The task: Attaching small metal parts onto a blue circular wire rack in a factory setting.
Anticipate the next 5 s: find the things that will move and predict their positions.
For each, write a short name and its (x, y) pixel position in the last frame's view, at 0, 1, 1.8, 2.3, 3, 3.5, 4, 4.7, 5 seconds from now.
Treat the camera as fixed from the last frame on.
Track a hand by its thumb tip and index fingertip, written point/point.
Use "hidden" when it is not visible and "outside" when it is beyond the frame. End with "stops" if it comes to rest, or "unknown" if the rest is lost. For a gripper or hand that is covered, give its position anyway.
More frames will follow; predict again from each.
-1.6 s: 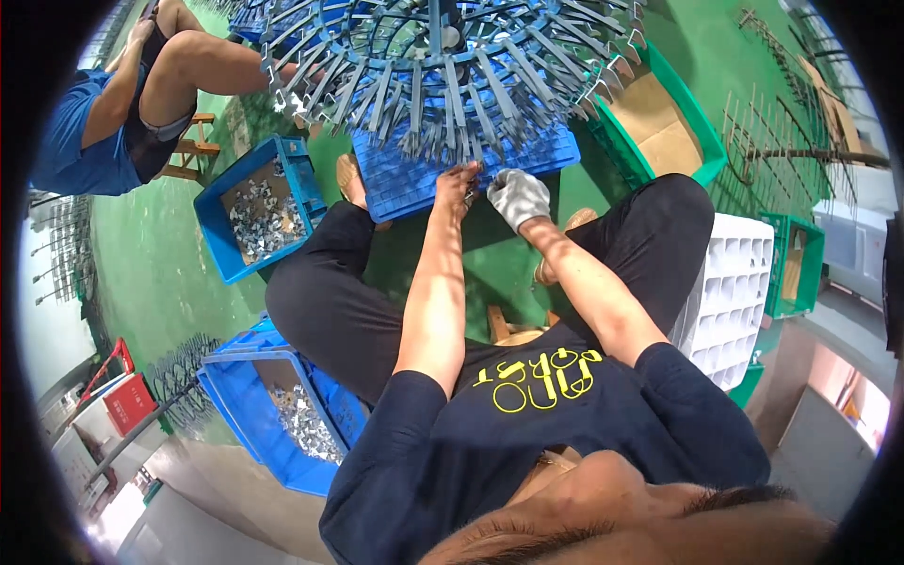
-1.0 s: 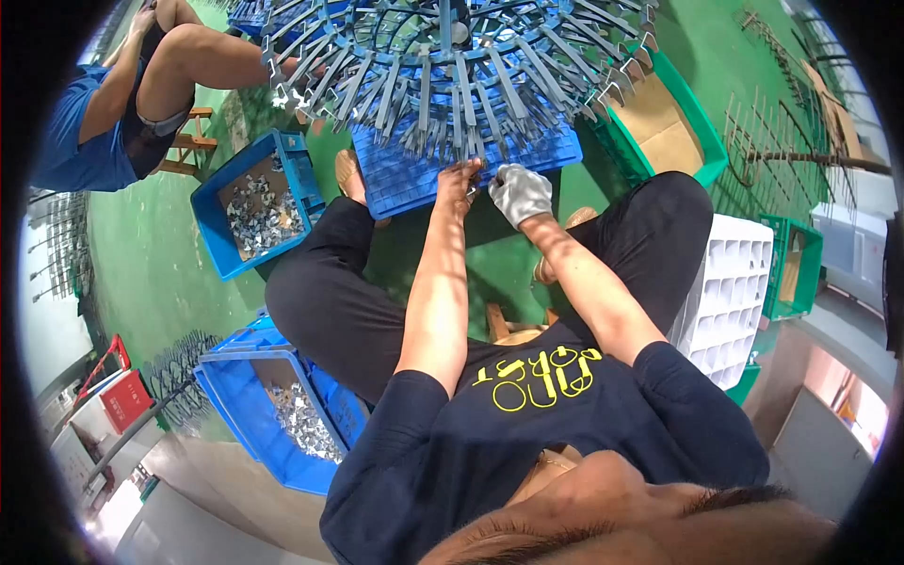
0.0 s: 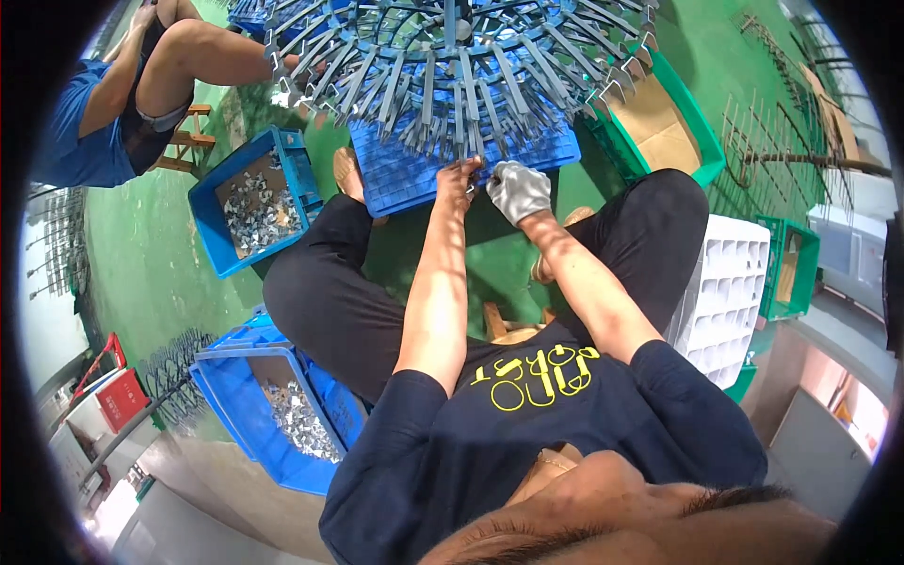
handful of small metal parts: (470, 189) (475, 215) (503, 200) (520, 163) (521, 160) (526, 162) (511, 200) (496, 199) (492, 200)
small silver metal part: hidden hidden (526, 170) (549, 144) (548, 140) (551, 139) hidden hidden hidden
left hand: (477, 160)/(475, 161) (462, 172)/(489, 189) (511, 166)/(514, 171) (517, 126)/(517, 131) (519, 130)/(510, 135) (517, 131)/(513, 136) (485, 155)/(525, 164) (500, 166)/(507, 174) (500, 167)/(501, 176)
right hand: (495, 178)/(503, 179) (497, 194)/(499, 189) (531, 179)/(530, 171) (552, 148)/(555, 144) (549, 140)/(552, 141) (550, 141)/(556, 142) (532, 189)/(530, 187) (523, 180)/(522, 178) (528, 171)/(525, 167)

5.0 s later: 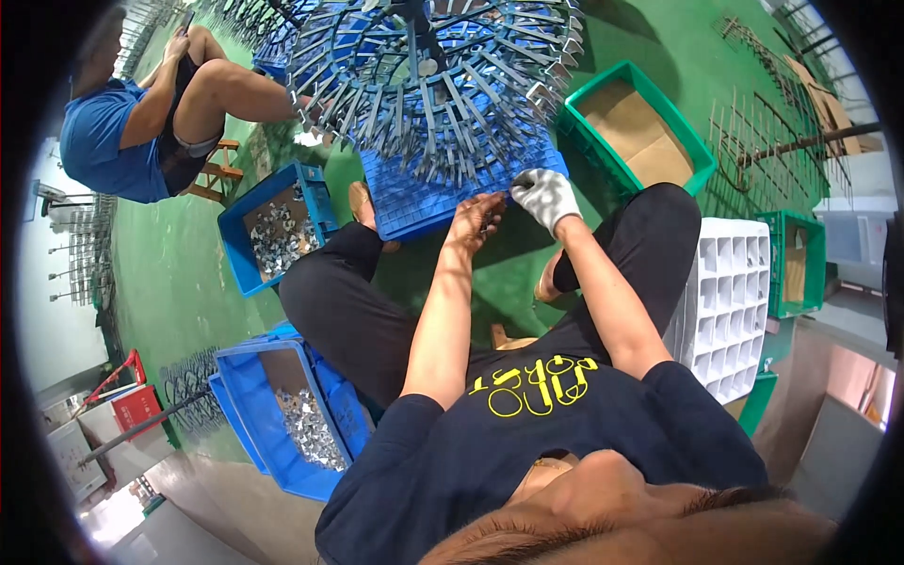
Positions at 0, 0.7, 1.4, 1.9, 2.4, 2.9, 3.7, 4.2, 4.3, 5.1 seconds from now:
handful of small metal parts: (489, 222) (500, 194) (501, 195) (503, 194) (501, 194) (494, 221) (485, 222) (482, 209) (482, 207) (482, 200)
left hand: (494, 190)/(496, 199) (497, 163)/(499, 170) (498, 164)/(497, 172) (500, 164)/(498, 171) (498, 164)/(494, 173) (467, 179)/(506, 187) (487, 192)/(494, 194) (484, 177)/(485, 182) (483, 173)/(484, 178) (481, 173)/(483, 173)
right hand: (518, 191)/(516, 188) (524, 180)/(532, 182) (526, 176)/(533, 180) (524, 174)/(532, 178) (522, 173)/(531, 177) (506, 206)/(509, 205) (502, 198)/(500, 205) (506, 194)/(515, 197) (506, 193)/(513, 194) (503, 187)/(512, 190)

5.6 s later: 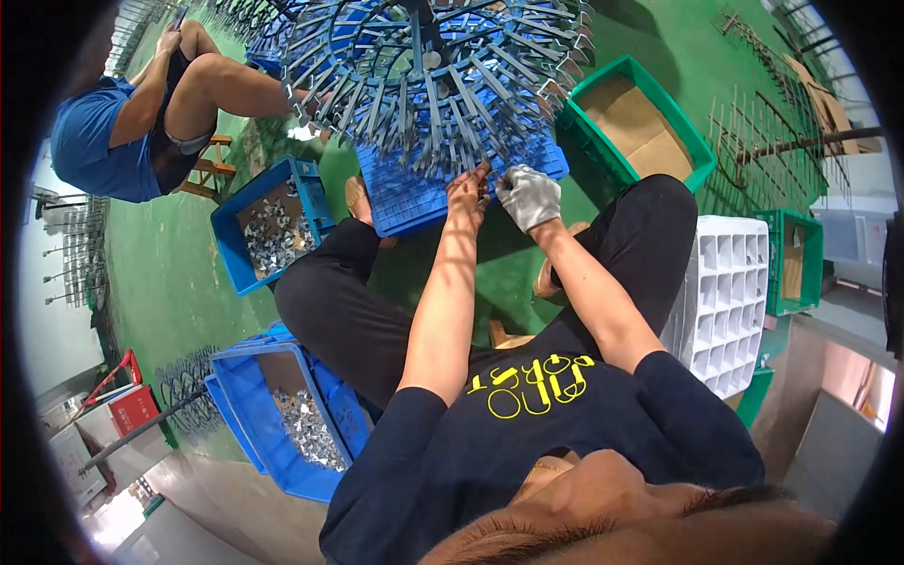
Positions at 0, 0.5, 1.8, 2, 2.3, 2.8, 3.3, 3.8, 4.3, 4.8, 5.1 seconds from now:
handful of small metal parts: (482, 195) (481, 221) (486, 222) (501, 215) (516, 181) (517, 173) (518, 173) (512, 202) (504, 213) (498, 211) hidden
small silver metal part: hidden hidden (506, 188) (517, 181) (543, 145) (538, 149) (535, 145) hidden hidden hidden hidden
small silver metal part: hidden hidden hidden hidden hidden hidden hidden hidden hidden (515, 185) (534, 169)
left hand: (480, 167)/(482, 171) (463, 194)/(485, 189) (498, 192)/(498, 195) (508, 183)/(510, 187) (514, 145)/(514, 152) (505, 135)/(500, 147) (507, 135)/(495, 148) (489, 157)/(514, 172) (486, 172)/(513, 184) (506, 178)/(507, 184) (501, 159)/(500, 162)
right hand: (502, 181)/(512, 184) (513, 198)/(518, 197) (516, 190)/(517, 190) (526, 181)/(528, 181) (548, 154)/(551, 150) (539, 149)/(541, 146) (538, 146)/(541, 143) (538, 171)/(539, 166) (522, 200)/(520, 196) (524, 183)/(526, 182) (531, 169)/(537, 174)

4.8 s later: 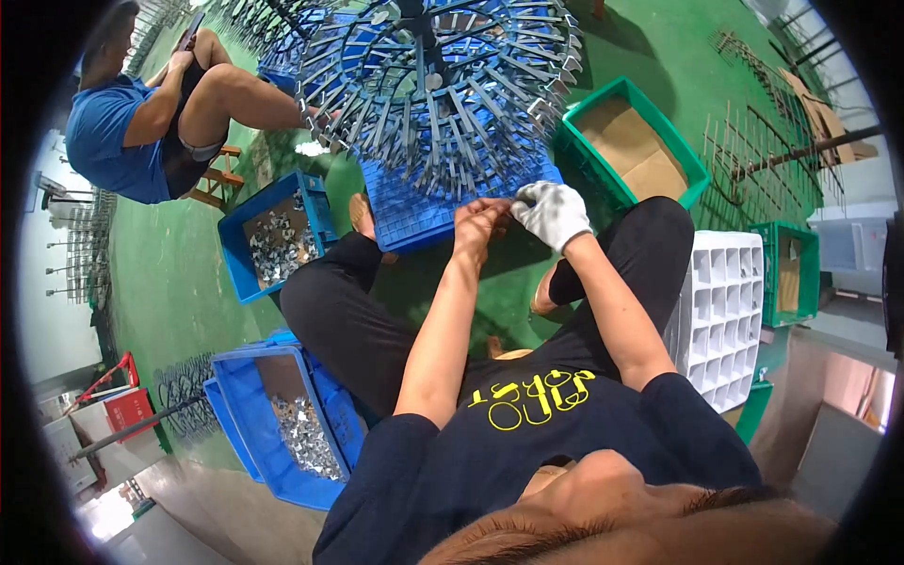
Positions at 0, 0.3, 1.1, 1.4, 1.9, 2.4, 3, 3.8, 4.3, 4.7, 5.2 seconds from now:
small silver metal part: (514, 202) (532, 186) (521, 179) (524, 177) (522, 179) (523, 176) hidden hidden hidden hidden hidden
left hand: (506, 195)/(507, 201) (501, 177)/(500, 180) (496, 171)/(496, 173) (498, 170)/(498, 172) (499, 171)/(498, 173) (498, 173)/(498, 172) (488, 184)/(490, 194) (477, 311)/(476, 313) (496, 342)/(491, 346) (522, 343)/(517, 347) (532, 347)/(527, 349)
right hand: (522, 200)/(524, 199) (530, 187)/(536, 192) (522, 179)/(531, 183) (524, 178)/(531, 181) (522, 179)/(526, 181) (522, 176)/(530, 180) (527, 176)/(536, 175) (534, 289)/(539, 289) (557, 314)/(560, 310) (553, 327)/(556, 319) (547, 319)/(550, 310)

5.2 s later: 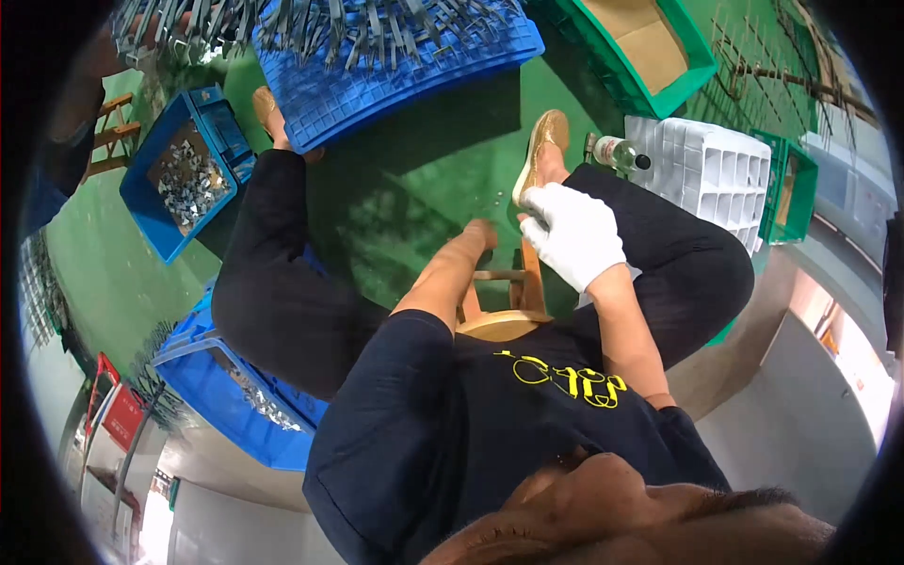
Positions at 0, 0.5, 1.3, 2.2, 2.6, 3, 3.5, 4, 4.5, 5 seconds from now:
handful of small metal parts: hidden hidden (396, 131) (394, 92) (405, 83) (415, 76) (421, 75) (423, 76) (419, 84) (404, 120)
small silver metal part: hidden (509, 161) (413, 72) (457, 72) (464, 60) (463, 54) (462, 55) (458, 49) (459, 46) hidden
left hand: (501, 230)/(495, 232) (508, 171)/(505, 171) (403, 95)/(407, 97) (399, 50)/(405, 53) (403, 35)/(405, 39) (412, 32)/(412, 38) (420, 30)/(418, 35) (429, 32)/(423, 35) (412, 36)/(419, 38) (398, 60)/(418, 54)
right hand: (532, 220)/(535, 207) (524, 179)/(526, 167) (434, 77)/(444, 74) (457, 72)/(465, 79) (459, 60)/(467, 64) (462, 52)/(471, 57) (465, 49)/(475, 58) (463, 47)/(475, 55) (461, 48)/(477, 55) (438, 100)/(436, 94)

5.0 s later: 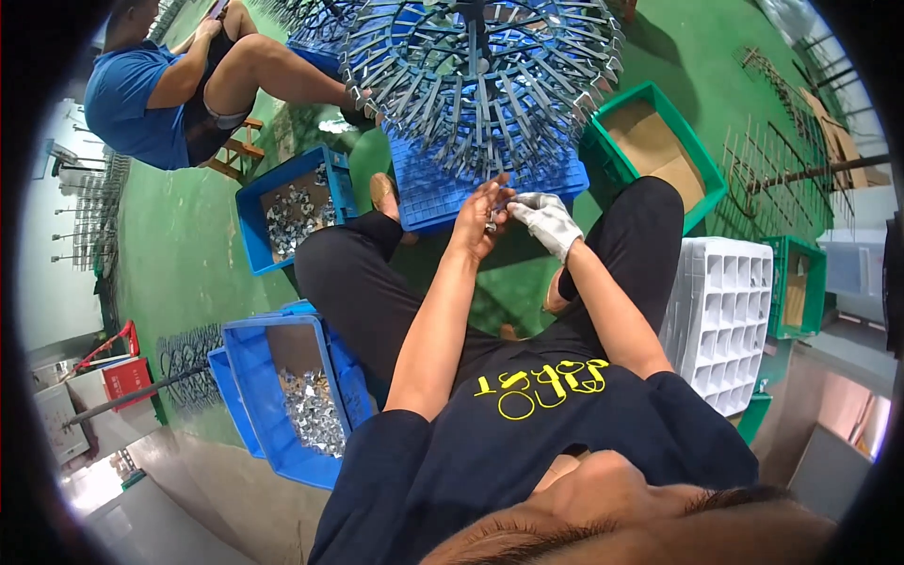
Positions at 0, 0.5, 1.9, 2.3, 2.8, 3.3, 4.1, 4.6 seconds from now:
small silver metal part: (506, 203) (515, 206) (519, 193) (515, 188) (513, 186) hidden hidden hidden
small silver metal part: hidden hidden hidden hidden hidden hidden (491, 216) (510, 216)
left hand: (493, 181)/(506, 180) (509, 189)/(520, 187) (493, 163)/(494, 170) (497, 163)/(498, 166) (500, 161)/(499, 166) (491, 181)/(493, 180) (483, 199)/(494, 196) (505, 213)/(509, 212)
right hand: (514, 213)/(513, 210) (516, 217)/(513, 214) (519, 194)/(531, 200) (516, 188)/(523, 193) (514, 186)/(519, 191) (522, 201)/(529, 205) (501, 222)/(500, 215) (513, 220)/(513, 212)

